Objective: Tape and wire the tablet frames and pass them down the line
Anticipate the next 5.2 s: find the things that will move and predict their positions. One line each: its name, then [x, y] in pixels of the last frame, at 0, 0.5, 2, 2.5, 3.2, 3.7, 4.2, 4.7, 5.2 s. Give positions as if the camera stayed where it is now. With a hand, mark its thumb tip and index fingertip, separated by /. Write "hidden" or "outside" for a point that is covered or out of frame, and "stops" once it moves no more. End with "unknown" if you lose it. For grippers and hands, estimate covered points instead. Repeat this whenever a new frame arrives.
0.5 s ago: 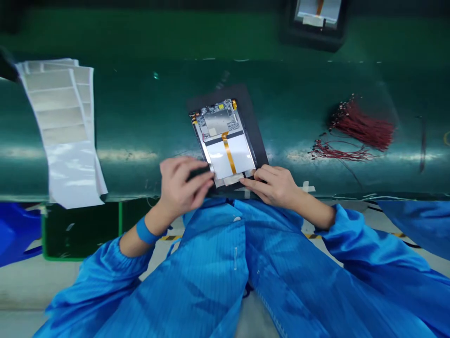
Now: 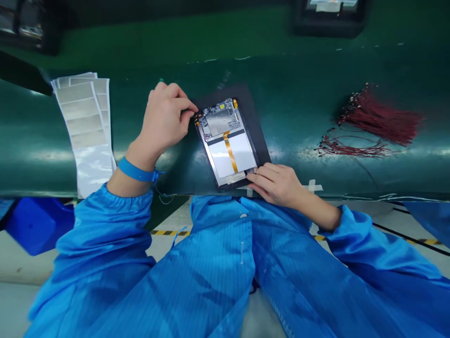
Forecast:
thin red and black wire: hidden hidden hidden [312, 137] [314, 124] [320, 124] [270, 162] [263, 169] [249, 175]
left hand: [197, 113]/[193, 112] [203, 116]/[191, 113] [226, 166]/[222, 160] [270, 152]/[272, 153] [276, 126]/[279, 126] [292, 125]/[293, 124] [281, 165]/[271, 163] [263, 172]/[256, 177] [232, 179]/[237, 174]
right hand: [249, 186]/[248, 179] [250, 186]/[247, 181] [338, 139]/[337, 139] [319, 134]/[312, 137] [352, 113]/[346, 119] [354, 122]/[339, 132] [272, 167]/[263, 167] [269, 170]/[262, 173] [255, 175]/[254, 177]

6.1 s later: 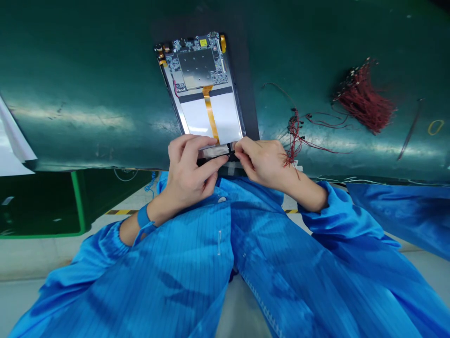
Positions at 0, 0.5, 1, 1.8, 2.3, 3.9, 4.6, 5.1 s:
open tablet on black tray: [202, 94] [206, 93] [206, 98] outside outside hidden hidden hidden
open tablet on black tray: hidden hidden hidden hidden hidden [178, 74] [199, 98] [199, 98]
white sheet of gray tape strips: [10, 148] [10, 148] [10, 148] [10, 148] [10, 148] [10, 148] outside hidden
left hand: [214, 165]/[224, 159] [226, 162]/[233, 162] [213, 169]/[181, 124] [182, 52]/outside [194, 2]/outside [193, 169]/[204, 162] outside [16, 177]/outside
right hand: [237, 153]/[236, 155] [278, 139]/[273, 142] [259, 155]/[262, 130] [233, 6]/[248, 2] [208, 13]/outside outside [168, 70]/[136, 47] [28, 146]/[32, 98]

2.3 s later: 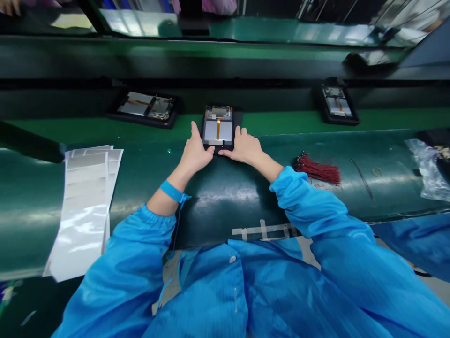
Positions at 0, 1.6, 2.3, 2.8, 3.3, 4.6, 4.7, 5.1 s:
open tablet on black tray: [220, 128] [258, 122] stops
open tablet on black tray: [145, 106] [208, 182] [220, 192] stops
white sheet of gray tape strips: [83, 214] [83, 214] [76, 213] [121, 265] [105, 254] [148, 280] [154, 276] [158, 281]
left hand: [212, 151]/[193, 122] [225, 239]/[229, 233] [79, 223]/[58, 243] [136, 263]/[109, 255] [133, 279]/[64, 271] unknown
right hand: [219, 153]/[236, 130] [233, 150]/[220, 149] [212, 193]/[200, 187] [152, 241]/[153, 216] [157, 252]/[148, 231] [165, 250]/[149, 248] [168, 248]/[151, 246] [172, 246]/[154, 242]

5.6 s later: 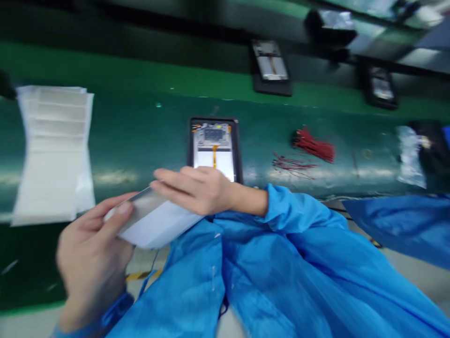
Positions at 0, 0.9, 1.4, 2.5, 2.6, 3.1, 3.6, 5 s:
white sheet of gray tape strips: [156, 219] [85, 206] [69, 159] stops
gray tape strip: hidden [142, 171] [186, 172] [213, 186] [213, 186] [212, 186] [212, 186] hidden
gray tape strip: hidden hidden hidden [178, 169] [177, 170] [210, 181] hidden [232, 162]
left hand: [141, 203]/[135, 196] [58, 188]/[3, 155] [53, 144]/outside [201, 197]/[179, 175] [201, 197]/[183, 176] [200, 198]/[207, 185] [198, 198]/[209, 181] [221, 185]/[230, 165]
right hand: [172, 193]/[151, 188] [161, 154]/[169, 160] [194, 164]/[200, 165] [219, 184]/[222, 188] [218, 184]/[221, 188] [220, 185]/[221, 188] [220, 185]/[221, 189] [290, 153]/[282, 149]

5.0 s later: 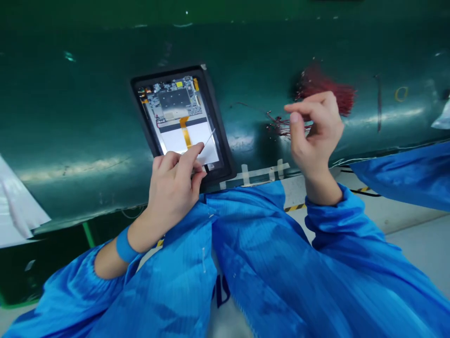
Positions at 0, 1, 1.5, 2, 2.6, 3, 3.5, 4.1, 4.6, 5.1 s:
gray tape strip: [209, 138] [181, 104] [227, 168] [150, 165] [199, 159] [215, 175] [195, 167] [206, 116] stops
thin red and black wire: [287, 115] [214, 141] [213, 164] [211, 170] [212, 170] [213, 168] hidden hidden hidden hidden
left hand: [200, 170]/[204, 144] [213, 145]/[181, 124] [208, 178]/[202, 171] [187, 189]/[190, 174] [200, 190]/[208, 176] [204, 190]/[213, 181] [195, 189]/[194, 176] [150, 92]/[133, 95] [157, 96]/[141, 101] [74, 76]/[48, 63]
right hand: [292, 113]/[280, 106] [215, 140]/[212, 143] [216, 169]/[218, 174] [217, 177]/[218, 179] [218, 178]/[222, 178] [223, 170]/[225, 172] [202, 167]/[197, 151] [219, 116]/[217, 114] [218, 120]/[218, 123] [221, 118]/[221, 124]

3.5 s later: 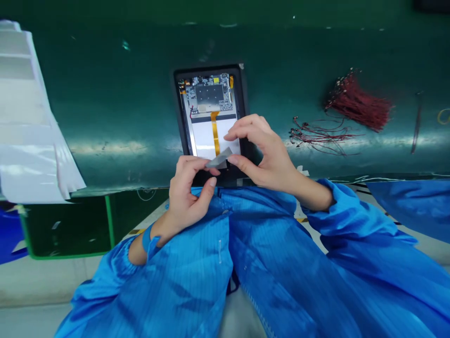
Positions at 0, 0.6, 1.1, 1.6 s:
gray tape strip: [220, 159] [236, 112] stops
left hand: [215, 180]/[218, 167] [186, 84]/[171, 85] [191, 88]/[177, 92] [122, 62]/[105, 49]
right hand: [229, 158]/[225, 143] [249, 114]/[245, 112] [248, 117]/[246, 120] [252, 115]/[250, 121]

